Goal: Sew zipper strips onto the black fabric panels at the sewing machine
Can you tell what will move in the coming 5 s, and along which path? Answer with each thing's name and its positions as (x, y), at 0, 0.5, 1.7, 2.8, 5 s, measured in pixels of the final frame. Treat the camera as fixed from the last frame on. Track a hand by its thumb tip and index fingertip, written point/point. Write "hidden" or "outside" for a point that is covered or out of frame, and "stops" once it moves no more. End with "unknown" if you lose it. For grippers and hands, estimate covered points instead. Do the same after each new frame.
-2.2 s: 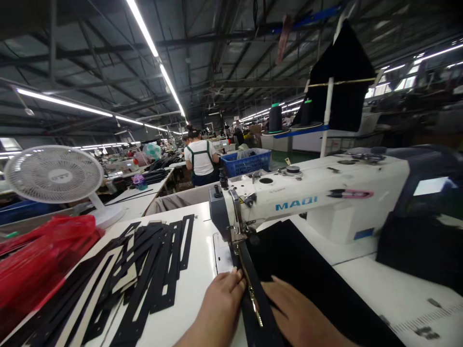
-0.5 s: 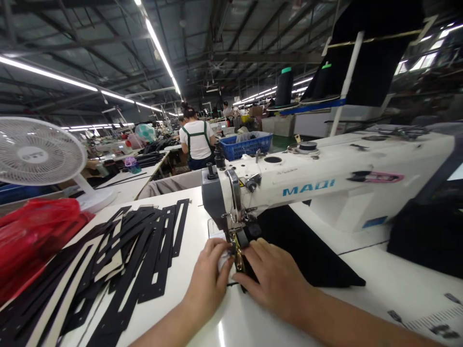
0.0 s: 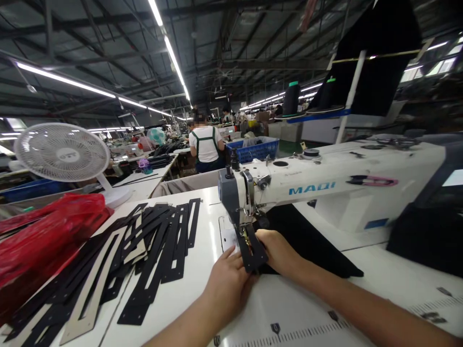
black fabric panel with gold zipper strip: (293, 239) (298, 241) (287, 231) (283, 223) (306, 263)
left hand: (256, 276)/(261, 276) (241, 265)/(245, 260) (245, 255)/(249, 255) (239, 240)/(242, 240) (231, 335)/(250, 318)
right hand: (257, 244)/(256, 252) (257, 235)/(254, 238) (265, 256)/(251, 249) (254, 235)/(243, 238) unknown

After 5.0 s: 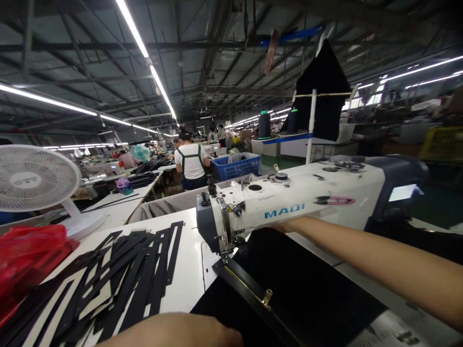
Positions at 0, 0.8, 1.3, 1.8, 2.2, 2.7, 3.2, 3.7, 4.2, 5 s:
black fabric panel with gold zipper strip: (289, 294) (284, 293) outside (286, 341) (293, 340) (291, 341) (286, 325) (267, 310) outside (299, 305)
left hand: outside (259, 334)/(273, 329) (222, 272)/(228, 271) (227, 278)/(231, 275) (227, 278)/(232, 274) (228, 272)/(230, 273) (226, 268)/(227, 274) (218, 312)/(235, 300) outside/(267, 327) (244, 321)/(240, 340)

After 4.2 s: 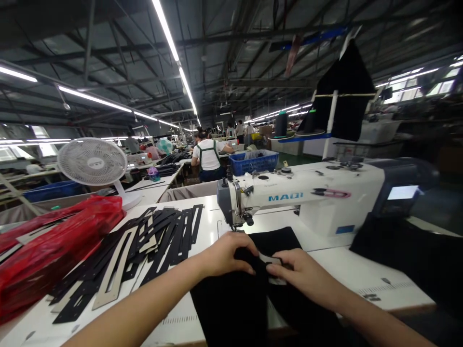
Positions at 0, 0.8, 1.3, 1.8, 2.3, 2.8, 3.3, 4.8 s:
black fabric panel with gold zipper strip: (260, 284) (283, 250) (291, 263) (277, 267) (279, 276) (283, 282) (280, 282) (286, 262)
left hand: (256, 275)/(260, 259) (245, 254)/(243, 261) (239, 265)/(248, 256) (235, 249)/(241, 252) (235, 249)/(239, 252) (236, 248)/(239, 254) (234, 247)/(238, 241) (233, 263)/(245, 254)
right hand: (267, 265)/(278, 279) (249, 287)/(245, 285) unknown

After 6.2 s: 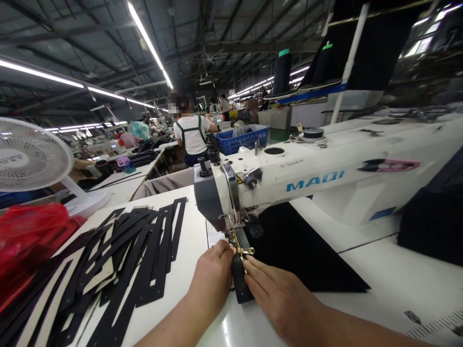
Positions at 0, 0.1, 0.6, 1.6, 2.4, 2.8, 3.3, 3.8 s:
black fabric panel with gold zipper strip: (293, 253) (291, 250) (291, 241) (287, 236) (273, 240) (279, 237) (282, 239) (282, 228)
left hand: (227, 259)/(238, 256) (227, 258)/(238, 256) (225, 284)/(242, 262) (231, 281)/(242, 262) (222, 266)/(228, 264) (236, 282)/(246, 290) (232, 281)/(241, 277) (230, 260)/(238, 258)
right hand: (255, 288)/(240, 278) (257, 286)/(239, 275) (242, 245)/(239, 248) (245, 226)/(245, 229) (281, 234)/(280, 224) (304, 222)/(307, 226) (252, 279)/(239, 266) (250, 257)/(237, 250)

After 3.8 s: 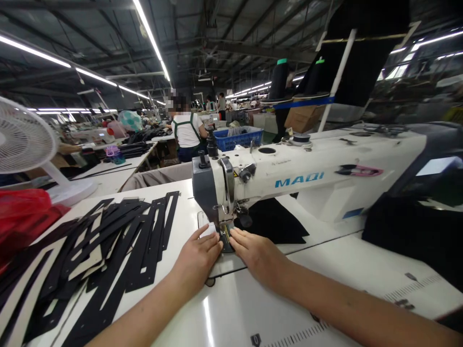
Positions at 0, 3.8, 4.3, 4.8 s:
black fabric panel with gold zipper strip: (269, 222) (288, 279) (290, 276) (289, 281)
left hand: (220, 249)/(227, 247) (250, 335)/(271, 283) (265, 322)/(270, 269) (220, 259)/(227, 251)

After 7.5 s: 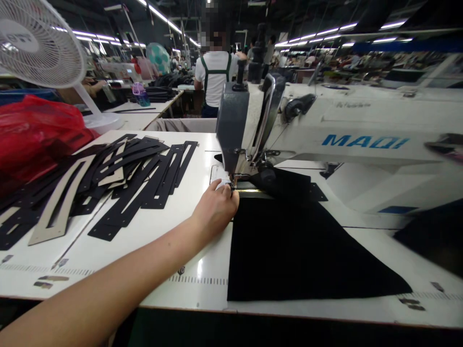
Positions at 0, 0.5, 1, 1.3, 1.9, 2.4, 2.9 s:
black fabric panel with gold zipper strip: (297, 241) (296, 240) (291, 244) (287, 240) (282, 239) stops
left hand: (228, 200)/(232, 197) (227, 200)/(233, 196) (228, 196)/(229, 194) (226, 193)/(229, 199) stops

